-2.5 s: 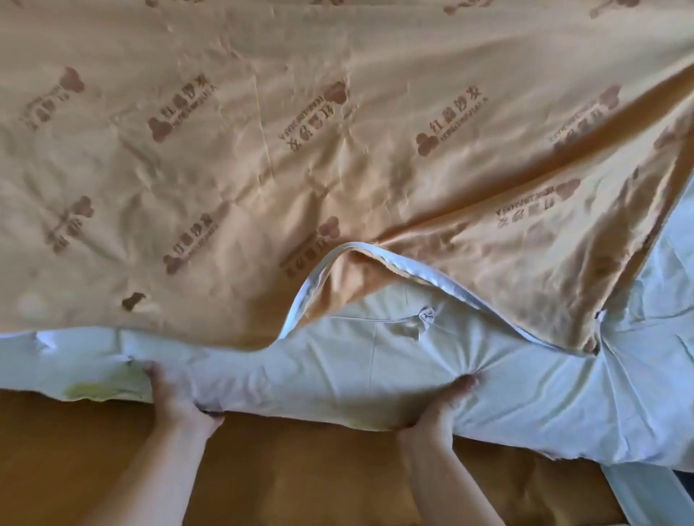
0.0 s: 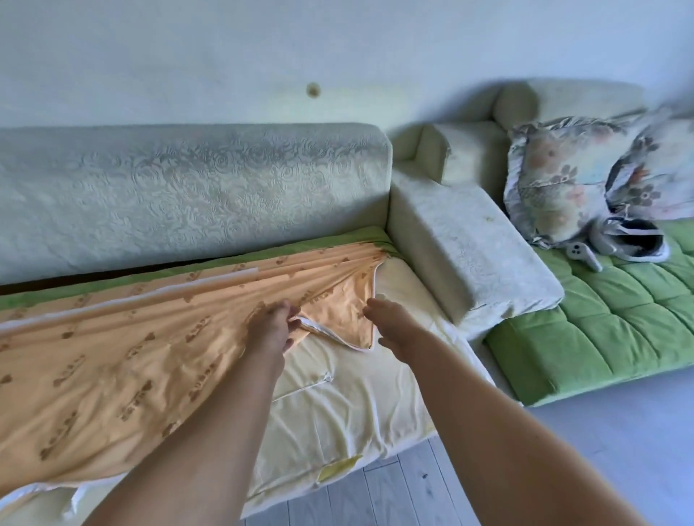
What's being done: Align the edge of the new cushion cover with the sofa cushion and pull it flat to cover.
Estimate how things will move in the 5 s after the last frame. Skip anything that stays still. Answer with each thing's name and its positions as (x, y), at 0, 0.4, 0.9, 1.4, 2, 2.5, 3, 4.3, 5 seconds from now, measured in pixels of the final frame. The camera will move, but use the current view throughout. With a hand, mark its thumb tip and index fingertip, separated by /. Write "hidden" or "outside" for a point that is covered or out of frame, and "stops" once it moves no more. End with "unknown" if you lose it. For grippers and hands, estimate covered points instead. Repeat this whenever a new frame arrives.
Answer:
green cushion cover with orange zip panel: (173, 352) (202, 324) (202, 324) (202, 324) (202, 324) (257, 291) (260, 288) (265, 302) (278, 308)
long cream sofa seat cushion: (314, 418) (314, 418) (314, 418) (350, 373) (356, 363) (350, 366) (348, 367) (348, 390) (344, 383)
left hand: (286, 304)/(296, 306) (448, 224)/(460, 235) (471, 283)/(479, 292) (454, 324)/(453, 323) (460, 335)/(447, 326) (453, 331)/(454, 338) (453, 331)/(457, 338) (463, 347)/(456, 326) (440, 329)/(433, 325)
right hand: (364, 309)/(363, 303) (555, 250)/(550, 249) (517, 287)/(527, 298) (458, 338)/(457, 349) (463, 358)/(444, 345) (440, 352)/(440, 354) (447, 346)/(445, 350) (464, 338)/(454, 330) (476, 341)/(469, 337)

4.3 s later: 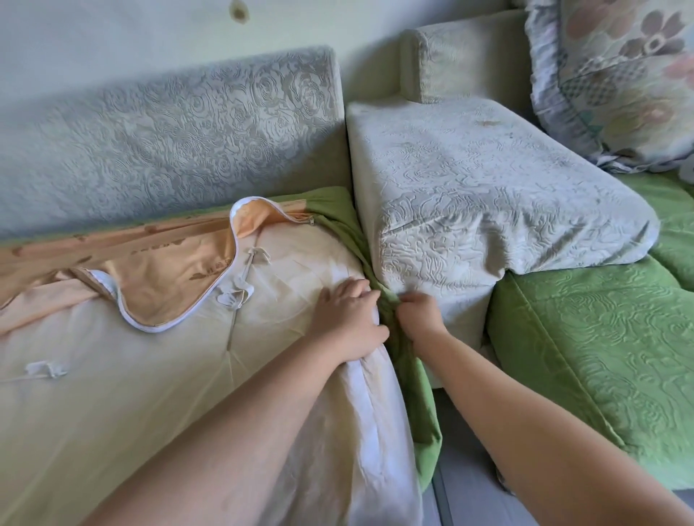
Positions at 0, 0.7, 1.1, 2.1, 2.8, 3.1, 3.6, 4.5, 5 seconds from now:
green cushion cover with orange zip panel: (152, 266) (164, 273) (163, 269) (167, 267) (171, 267) (164, 274) (190, 281) (180, 266) (154, 264)
long cream sofa seat cushion: (157, 385) (199, 381) (186, 384) (186, 384) (186, 384) (186, 384) (197, 392) (171, 400) (129, 439)
left hand: (381, 322)/(380, 284) (361, 297)/(360, 293) (401, 282)/(407, 293) (386, 290)/(389, 293) (383, 300)/(386, 299) (380, 310)/(388, 309) (382, 354)/(388, 344) (393, 419)/(391, 361) (414, 520)/(387, 408)
right hand: (403, 312)/(390, 300) (434, 322)/(415, 313) (428, 321)/(408, 313) (380, 334)/(404, 344) (377, 336)/(376, 340) (383, 360)/(379, 355) (408, 349)/(420, 358) (396, 395)/(396, 388) (414, 395)/(419, 389)

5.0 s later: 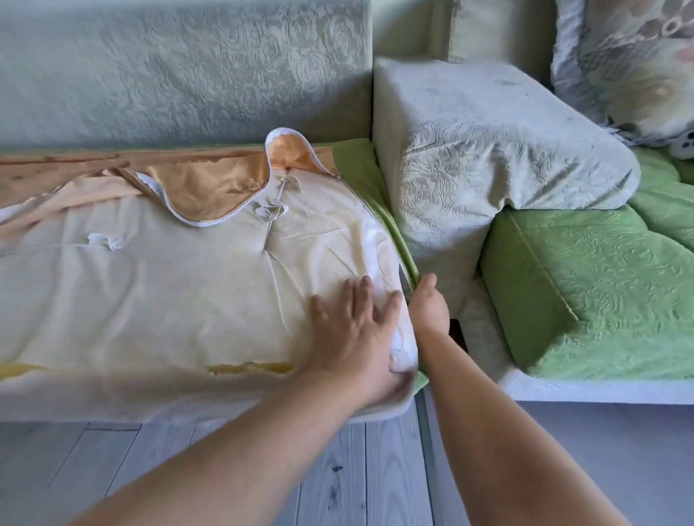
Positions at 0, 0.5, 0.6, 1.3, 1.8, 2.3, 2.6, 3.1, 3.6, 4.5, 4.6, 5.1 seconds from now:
green cushion cover with orange zip panel: (184, 182) (189, 184) (197, 187) (188, 190) (173, 191) (135, 176) (130, 182) (120, 186) (97, 184) outside outside outside
long cream sofa seat cushion: (173, 304) (181, 299) (182, 297) (173, 289) (179, 282) (176, 284) (173, 290) (35, 304) stops
left hand: (411, 358)/(398, 280) (399, 370)/(387, 307) (394, 356)/(385, 299) (382, 347)/(383, 300) (379, 332)/(389, 304) (328, 342)/(358, 305) (327, 347)/(346, 335) (306, 407)/(312, 402) (199, 427)/(151, 439) (149, 371)/(168, 340) (146, 372)/(161, 339) (129, 383)/(115, 392)
right hand: (415, 295)/(420, 290) (397, 332)/(424, 337) (401, 337)/(421, 341) (398, 335)/(381, 331) (378, 325)/(371, 323) (324, 314)/(330, 330) (331, 319)/(351, 290) (294, 369)/(311, 364) (294, 379)/(304, 374) (186, 385)/(229, 391) (189, 353)/(232, 364) (210, 334)/(243, 339)

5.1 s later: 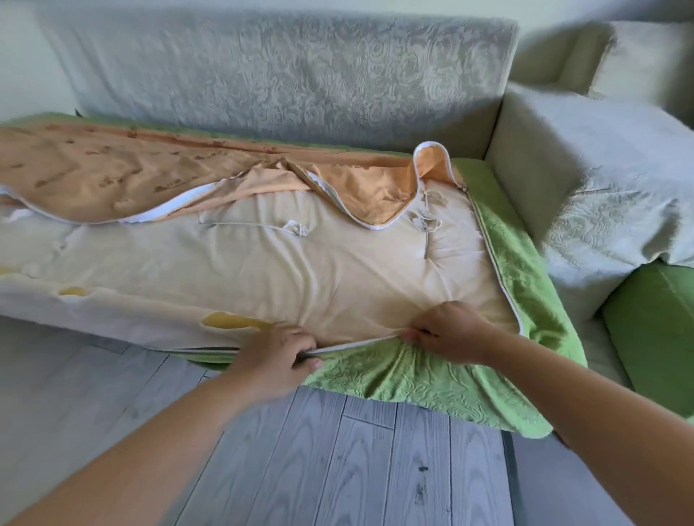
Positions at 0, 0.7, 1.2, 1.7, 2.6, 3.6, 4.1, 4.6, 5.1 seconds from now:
green cushion cover with orange zip panel: (217, 174) (146, 172) (133, 180) (128, 176) (113, 166) (118, 162) (82, 165) (31, 165) (74, 169)
left hand: (325, 353)/(310, 358) (196, 303)/(160, 326) (236, 296)/(202, 310) (221, 317)/(182, 328) (149, 293)/(119, 301) (156, 291)/(148, 302) (116, 312)/(82, 323) outside (93, 265)/(98, 270)
right hand: (393, 327)/(412, 336) (398, 331)/(420, 344) (285, 372)/(297, 341) (271, 294)/(289, 297) (264, 306)/(283, 312) (157, 293)/(161, 295) (159, 294)/(169, 293) (143, 293)/(166, 296) (156, 294)/(173, 297)

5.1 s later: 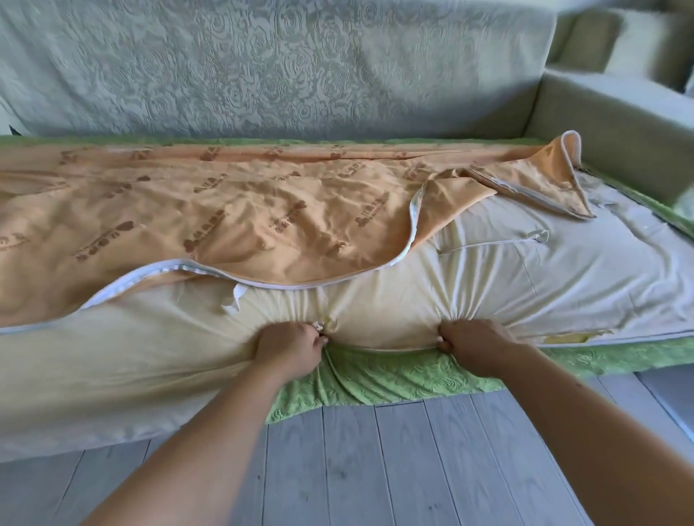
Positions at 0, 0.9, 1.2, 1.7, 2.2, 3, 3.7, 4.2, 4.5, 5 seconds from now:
green cushion cover with orange zip panel: (249, 217) (269, 209) (271, 209) (270, 214) (270, 216) (251, 213) (122, 243) (136, 230) (114, 238) (112, 237)
left hand: (327, 328)/(313, 333) (333, 332)/(307, 354) (328, 370)/(321, 380) (266, 406)/(240, 436) (242, 353)/(223, 370) (244, 352)/(238, 357) outside (81, 342)/(60, 374) (70, 361)/(50, 398) outside
right hand: (436, 337)/(440, 334) (354, 306)/(382, 328) (357, 310)/(390, 333) (356, 312)/(389, 334) (353, 310)/(374, 336) (257, 357)/(264, 351) (242, 359)/(241, 375) (198, 379)/(225, 372) (84, 388)/(114, 382) (93, 386)/(79, 390)

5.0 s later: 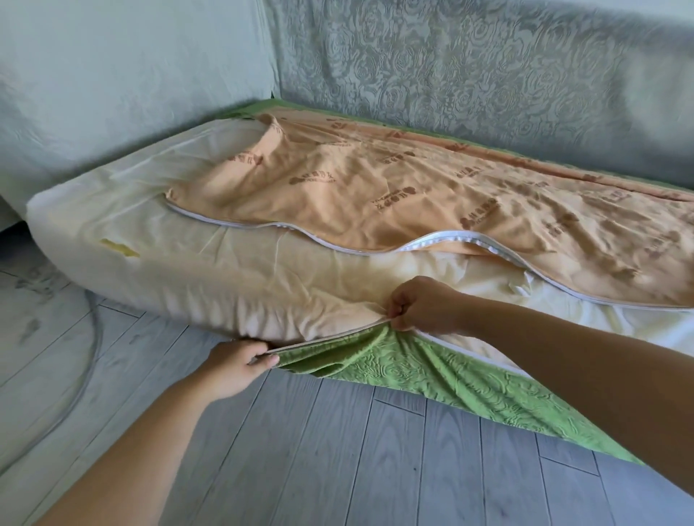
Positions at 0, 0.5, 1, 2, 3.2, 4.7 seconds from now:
green cushion cover with orange zip panel: (445, 201) (440, 191) (440, 188) (372, 160) (290, 165) (223, 147)
long cream sofa seat cushion: (374, 277) (374, 277) (374, 277) (374, 277) (203, 238) (170, 259)
left hand: (279, 352)/(260, 367) (223, 290)/(187, 322) (264, 274)/(233, 297) (257, 285)/(239, 317) (144, 323)/(141, 326) (67, 267)/(44, 264)
right hand: (393, 327)/(393, 326) (386, 320)/(386, 319) (392, 334)/(387, 334) (274, 257)/(297, 241) (71, 254)/(56, 223) (86, 248)/(78, 203)

